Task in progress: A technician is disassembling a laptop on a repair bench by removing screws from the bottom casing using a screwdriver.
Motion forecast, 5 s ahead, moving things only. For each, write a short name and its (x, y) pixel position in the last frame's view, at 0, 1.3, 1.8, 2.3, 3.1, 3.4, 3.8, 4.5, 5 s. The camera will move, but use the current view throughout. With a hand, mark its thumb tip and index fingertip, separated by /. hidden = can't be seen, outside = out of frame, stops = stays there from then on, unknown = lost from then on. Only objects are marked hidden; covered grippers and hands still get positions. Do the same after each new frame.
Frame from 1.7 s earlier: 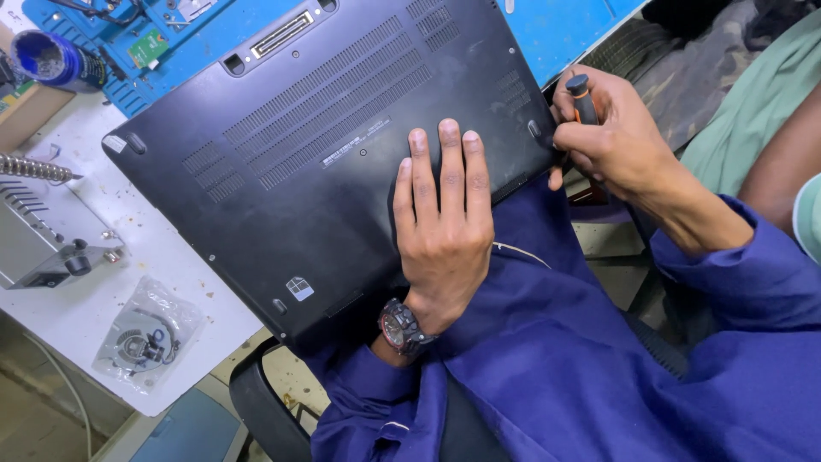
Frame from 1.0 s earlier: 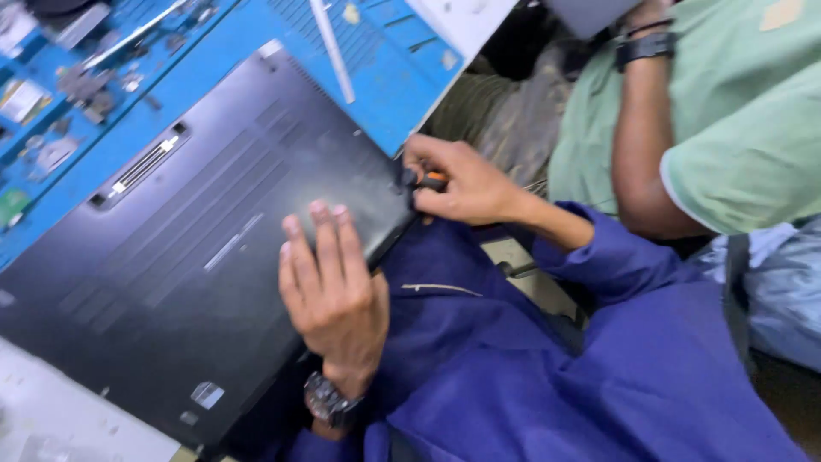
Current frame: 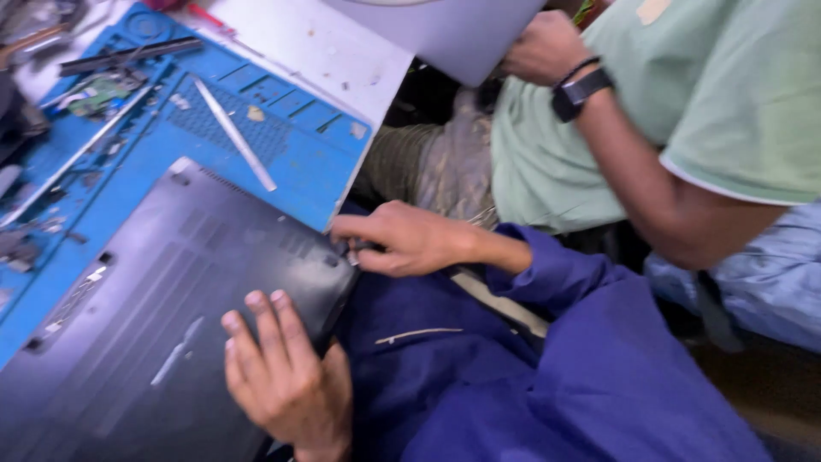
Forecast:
black and orange screwdriver: (363, 245) (363, 235) (363, 239) (363, 238) (386, 260) (383, 258) stops
left hand: (318, 334)/(275, 294) (265, 324)/(259, 297) stops
right hand: (359, 254)/(340, 246) (354, 253)/(353, 248) (359, 248)/(349, 246) (357, 253)/(350, 250) (386, 248)/(354, 258) (362, 264)/(354, 256) stops

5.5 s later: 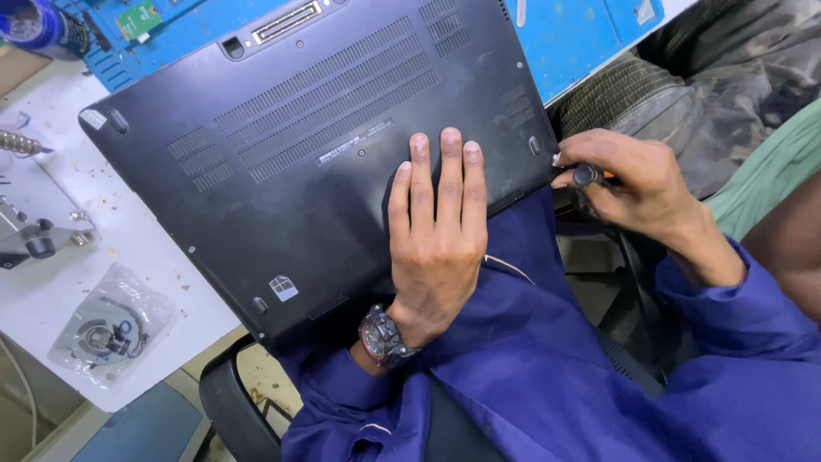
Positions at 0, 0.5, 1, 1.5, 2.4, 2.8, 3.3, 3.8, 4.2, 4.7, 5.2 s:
black and orange screwdriver: (597, 176) (594, 179) (600, 177) (593, 178) (628, 178) (632, 254) (608, 279) (627, 230) (604, 188) (590, 189) (581, 182)
left hand: (468, 183)/(473, 147) (466, 181)/(471, 148) (467, 181)/(473, 147) (466, 179)/(472, 146) (466, 185)/(475, 146) (555, 261)/(552, 246) (539, 263)/(543, 259) (541, 240)/(529, 234) (478, 179)/(494, 143) (477, 174)/(489, 140) (473, 175)/(488, 140)
right hand: (569, 172)/(564, 159) (565, 175)/(561, 165) (561, 174)/(563, 162) (560, 174)/(562, 162) (577, 181)/(598, 173) (575, 263)/(562, 260) (558, 292)/(545, 269) (568, 227)/(597, 229) (589, 174)/(560, 164) (595, 185)/(558, 164) (585, 169)/(557, 165)

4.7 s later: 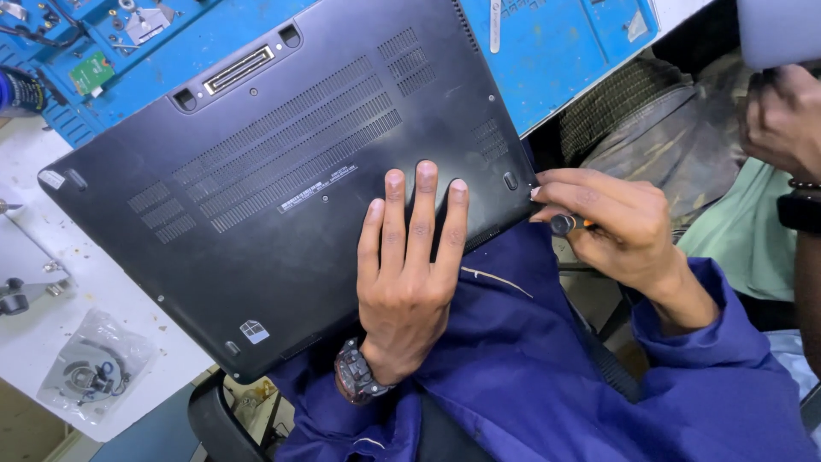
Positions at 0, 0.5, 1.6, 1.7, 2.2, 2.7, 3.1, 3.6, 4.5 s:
black and orange screwdriver: (576, 223) (567, 215) (553, 169) (551, 171) (553, 173) (555, 174) (555, 174) (554, 175) (580, 171)
right hand: (583, 217)/(542, 198) (571, 201)/(541, 198) (536, 195)/(544, 164) (539, 196)/(544, 165) (536, 196)/(547, 167) (542, 196)/(550, 168) (539, 196)/(550, 167) (537, 197)/(551, 170) (536, 190)/(551, 166)

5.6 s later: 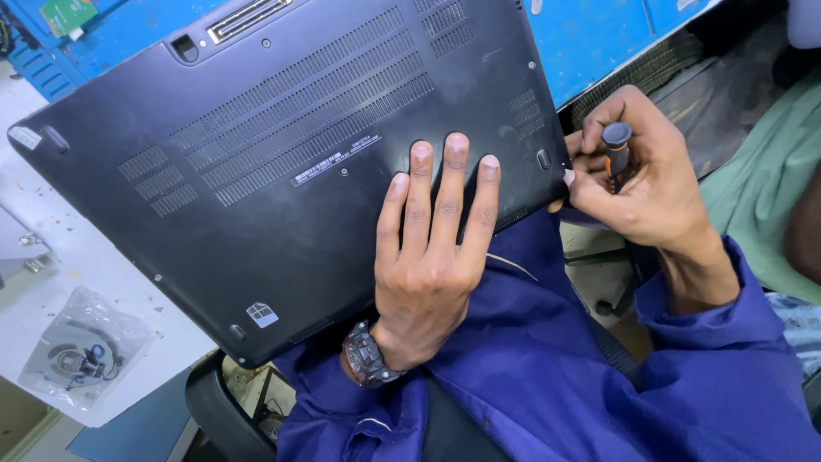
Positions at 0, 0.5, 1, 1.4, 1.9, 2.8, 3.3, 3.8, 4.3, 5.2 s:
black and orange screwdriver: (617, 159) (616, 156) (612, 150) (605, 150) (605, 150) (607, 146) (607, 149) (606, 148) (628, 169) outside
left hand: (471, 198)/(493, 160) (471, 198)/(492, 162) (470, 198)/(492, 163) (474, 203)/(492, 162) (475, 201)/(493, 162) (476, 201)/(492, 161) (477, 200)/(494, 160) (480, 198)/(497, 161) (522, 216)/(558, 164) (539, 199)/(558, 162)
right hand: (563, 170)/(591, 148) (564, 172)/(593, 147) (564, 172)/(592, 145) (573, 174)/(588, 152) (563, 172)/(586, 151) (567, 169)/(591, 149) (561, 171)/(588, 152) (562, 175)/(588, 149) (597, 178)/(598, 163) outside/(819, 258)

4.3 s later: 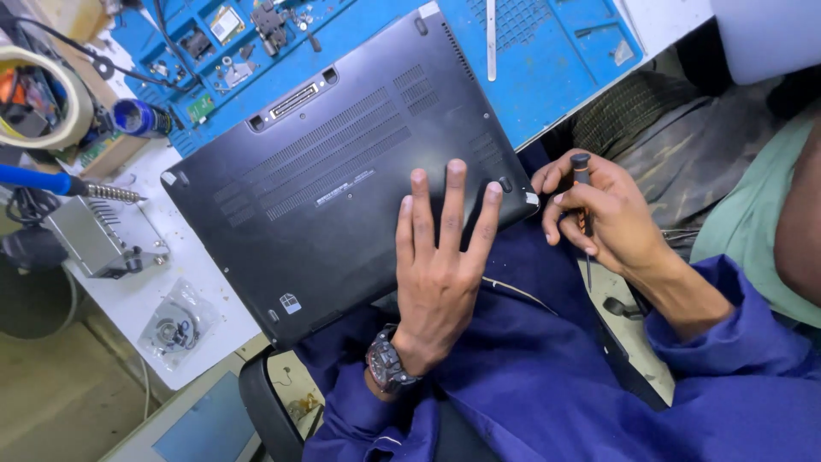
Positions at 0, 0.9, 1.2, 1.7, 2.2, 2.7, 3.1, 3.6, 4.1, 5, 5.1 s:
black and orange screwdriver: (582, 195) (785, 249) (687, 237) (668, 224) (602, 298) (621, 290) (613, 290) (631, 201) (592, 165) (578, 221) (560, 232)
left hand: (474, 227)/(499, 187) (484, 213)/(500, 186) (483, 203)/(498, 176) (482, 200)/(497, 174) (480, 205)/(499, 175) (482, 204)/(498, 175) (480, 204)/(494, 177) (474, 212)/(486, 179) stops
right hand: (559, 204)/(556, 191) (750, 257)/(691, 248) (745, 271)/(688, 224) (689, 238)/(667, 215) (571, 269)/(560, 271) (586, 261)/(566, 246) (577, 259)/(573, 247) (573, 212)/(587, 192) (536, 188)/(549, 180) (554, 202)/(553, 199) (539, 206)/(541, 199)

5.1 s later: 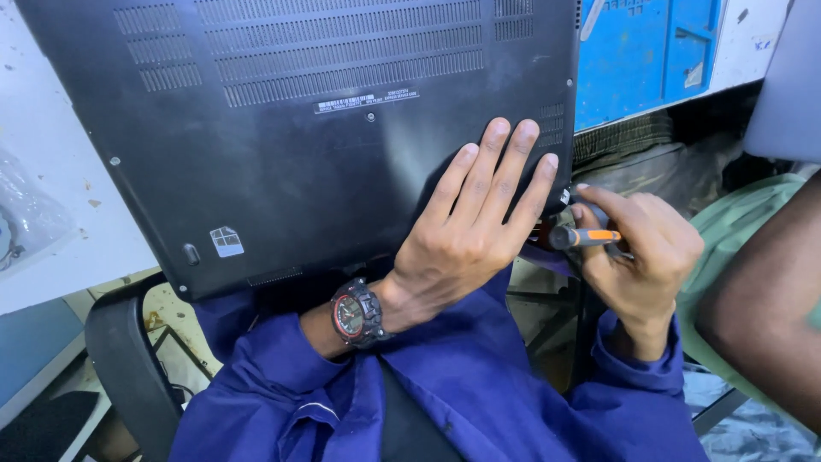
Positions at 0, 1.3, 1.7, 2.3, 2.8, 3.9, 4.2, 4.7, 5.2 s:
black and orange screwdriver: (593, 237) (617, 227) (593, 237) (590, 225) (615, 225) (677, 198) (609, 201) (590, 207) (585, 202)
left hand: (531, 196)/(553, 154) (533, 184)/(549, 138) (532, 185)/(549, 139) (531, 186)/(549, 140) (537, 181)/(553, 143) stops
right hand: (581, 203)/(583, 194) (589, 203)/(588, 197) (567, 207)/(568, 202) (572, 201)/(571, 204) (606, 206)/(597, 206) (616, 180)/(657, 200) (590, 187)/(587, 197) (588, 196)/(578, 197) (588, 200)/(584, 197)

